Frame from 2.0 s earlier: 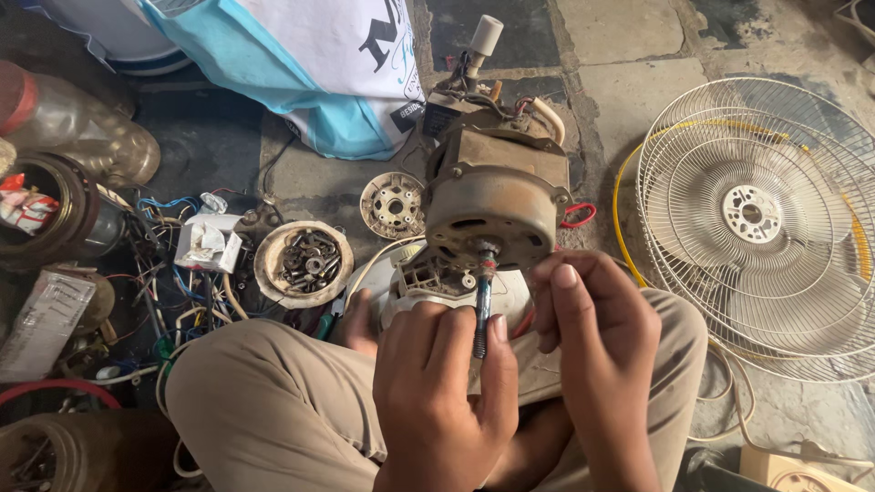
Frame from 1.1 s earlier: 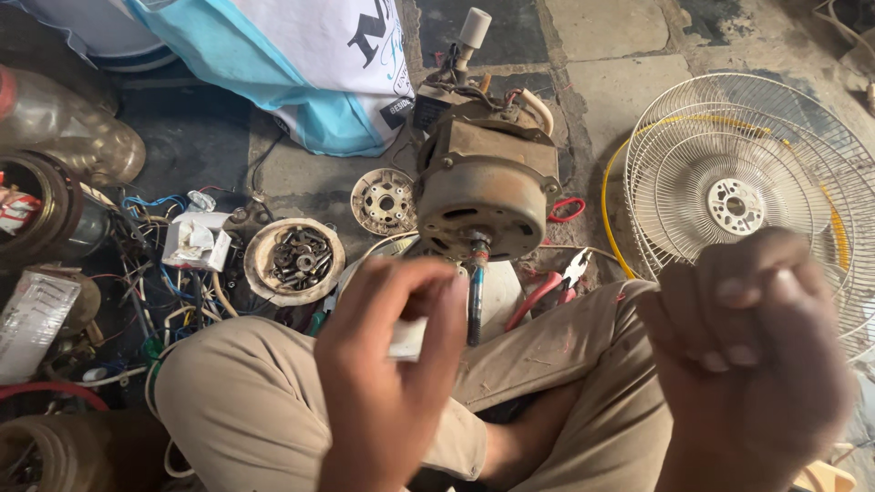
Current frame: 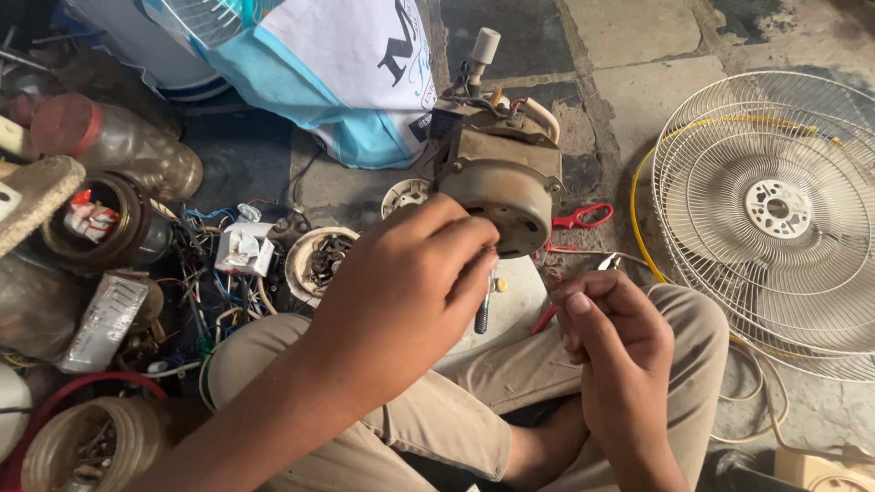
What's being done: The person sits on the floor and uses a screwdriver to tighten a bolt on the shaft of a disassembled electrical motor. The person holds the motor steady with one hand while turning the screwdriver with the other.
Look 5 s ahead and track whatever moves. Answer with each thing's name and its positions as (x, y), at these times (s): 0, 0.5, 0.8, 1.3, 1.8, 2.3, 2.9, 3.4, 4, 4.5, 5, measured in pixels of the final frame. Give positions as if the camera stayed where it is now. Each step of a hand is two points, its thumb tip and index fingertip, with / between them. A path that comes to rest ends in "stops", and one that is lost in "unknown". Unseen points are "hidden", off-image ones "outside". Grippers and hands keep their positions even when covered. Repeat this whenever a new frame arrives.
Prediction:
fan motor with metal shaft: (500, 180) (486, 169) (494, 161) (502, 168) (501, 170) (520, 167) (539, 184) (531, 178) (539, 184) (531, 194) (522, 194)
left hand: (491, 263)/(485, 249) (434, 256)/(443, 228) (442, 208)/(424, 186) (490, 253)/(484, 244) (478, 243)/(469, 227) (488, 232)/(482, 222) (450, 263)/(451, 258) (502, 269)/(509, 253) (519, 263)/(511, 255) (510, 284)/(502, 274) (479, 267)/(479, 259)
right hand: (573, 299)/(563, 293) (484, 289)/(484, 261) (492, 296)/(483, 275) (516, 295)/(505, 272) (513, 271)/(512, 239) (517, 257)/(515, 236) (549, 272)/(565, 267) (786, 308)/(785, 315) (542, 289)/(536, 279) (595, 281)/(584, 295) (573, 302)/(557, 303)

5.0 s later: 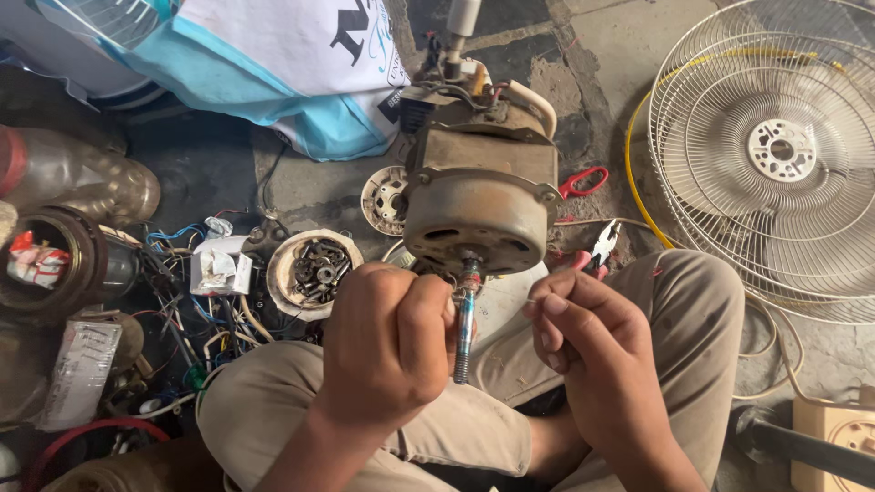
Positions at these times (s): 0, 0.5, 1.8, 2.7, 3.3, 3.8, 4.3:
fan motor with metal shaft: (481, 184) (507, 179) (507, 179) (487, 177) (517, 164) (509, 175) (495, 177)
left hand: (439, 285)/(436, 278) (243, 292)/(196, 267) (405, 316)/(367, 325) (453, 283)/(446, 269) (476, 268)/(460, 255) (434, 332)/(430, 328) (391, 327)/(398, 336)
right hand: (556, 301)/(539, 304) (540, 312)/(529, 312) (541, 310)/(524, 295) (517, 306)/(519, 263) (533, 271)/(545, 248) (573, 292)/(564, 291) (513, 291)/(518, 272)

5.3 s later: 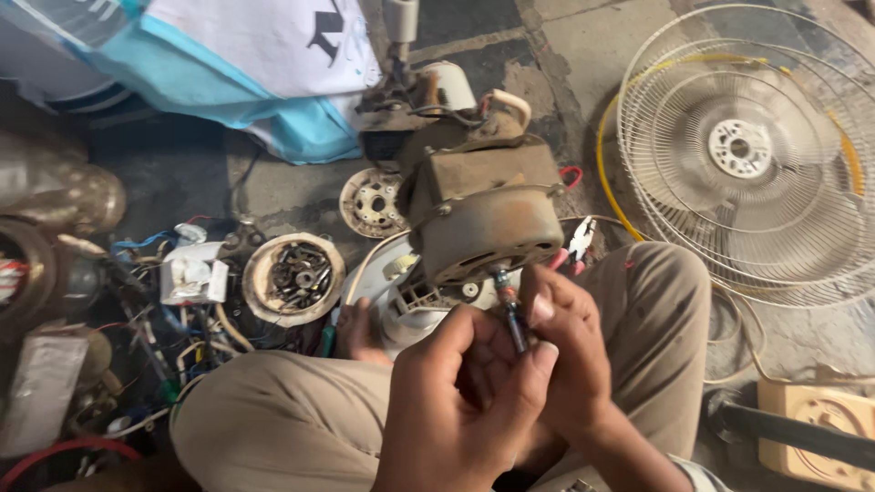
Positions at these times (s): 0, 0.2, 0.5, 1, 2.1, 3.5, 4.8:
fan motor with metal shaft: (479, 194) (454, 178) (446, 182) (434, 180) (451, 174) stops
left hand: (544, 357)/(512, 373) (503, 329)/(485, 360) (475, 322)/(491, 342) (443, 328)/(484, 341) (322, 288)/(332, 286) (450, 283)/(442, 250) (460, 297)/(447, 303)
right hand: (537, 310)/(546, 320) (655, 435)/(633, 455) (701, 360)/(680, 401) (529, 320)/(548, 253) (508, 333)/(499, 302) (507, 315)/(481, 349) (639, 337)/(628, 355)

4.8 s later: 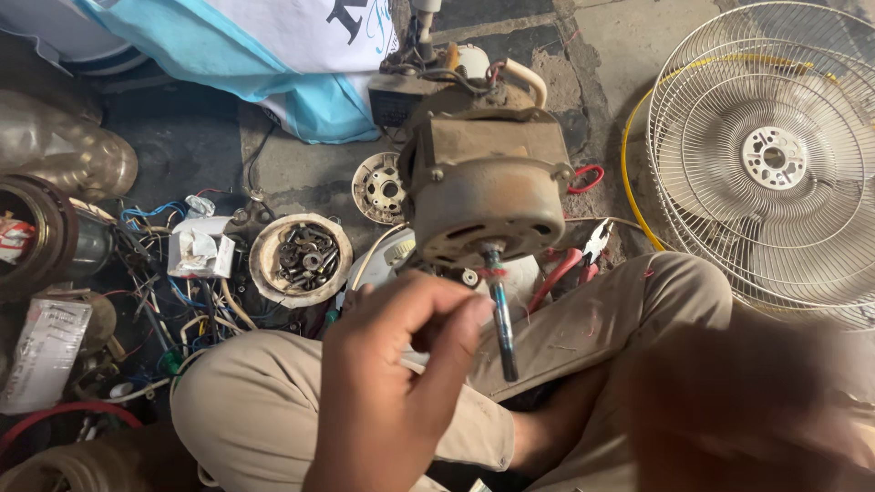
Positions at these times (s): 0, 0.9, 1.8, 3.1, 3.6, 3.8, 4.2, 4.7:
fan motor with metal shaft: (487, 175) (483, 183) (501, 180) (481, 162) (508, 168) (465, 160) (426, 151) (456, 196)
left hand: (482, 306)/(468, 312) (316, 307)/(323, 262) (506, 302)/(493, 294) (475, 372)/(497, 414) (581, 164)/(557, 154) (554, 136)/(537, 140) (559, 120)/(508, 91) (562, 96)/(484, 73)
right hand: (671, 361)/(657, 379) (518, 349)/(494, 368) (560, 319)/(543, 327) (602, 273)/(483, 298) (505, 243)/(504, 294) (531, 279)/(523, 324) (678, 379)/(669, 360) (571, 297)/(568, 253)

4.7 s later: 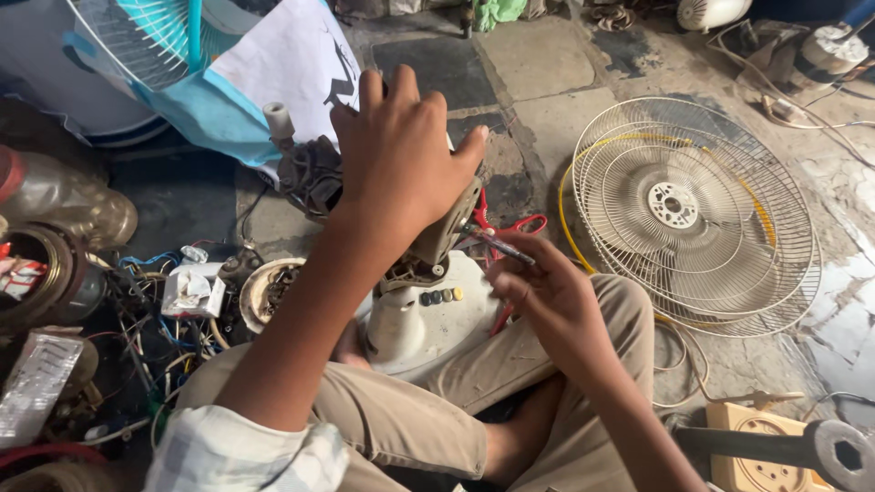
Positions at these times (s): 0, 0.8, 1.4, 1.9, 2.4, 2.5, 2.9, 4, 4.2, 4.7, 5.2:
left hand: (481, 134)/(432, 124) (480, 124)/(433, 126) (483, 119)/(434, 125) (483, 117)/(438, 125) (485, 121)/(440, 137) (488, 122)/(443, 139) (468, 128)/(427, 151) (483, 113)/(441, 144) (477, 112)/(436, 141) (474, 108)/(437, 142) (475, 116)/(436, 150)
right hand: (505, 276)/(501, 248) (541, 272)/(525, 225) (542, 249)/(538, 240) (531, 271)/(524, 260) (532, 308)/(518, 281) (536, 303)/(521, 277) (670, 275)/(659, 256) (537, 204)/(532, 211) (562, 207)/(556, 232) (446, 366)/(449, 336) (557, 298)/(574, 245)

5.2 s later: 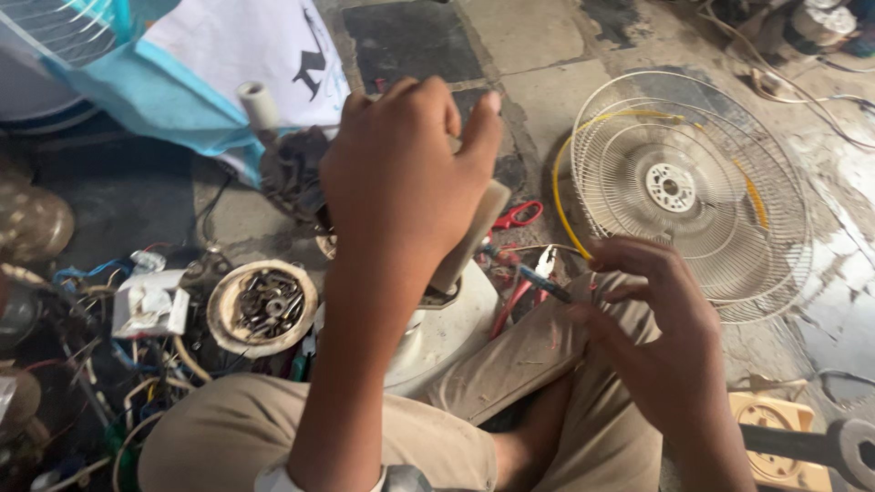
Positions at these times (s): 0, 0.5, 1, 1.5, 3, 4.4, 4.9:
fan motor with metal shaft: (417, 216) (419, 212) (423, 200) (430, 176) (438, 186) (422, 195) (415, 193)
left hand: (490, 107)/(440, 147) (490, 105)/(441, 138) (484, 105)/(445, 140) (490, 102)/(446, 130) (498, 99)/(448, 132) (511, 91)/(459, 123) (501, 81)/(451, 127)
right hand: (573, 311)/(593, 253) (502, 229)/(508, 242) (584, 138)/(592, 132) (532, 264)/(508, 241) (512, 283)/(495, 281) (591, 265)/(586, 254) (504, 291)/(498, 294)

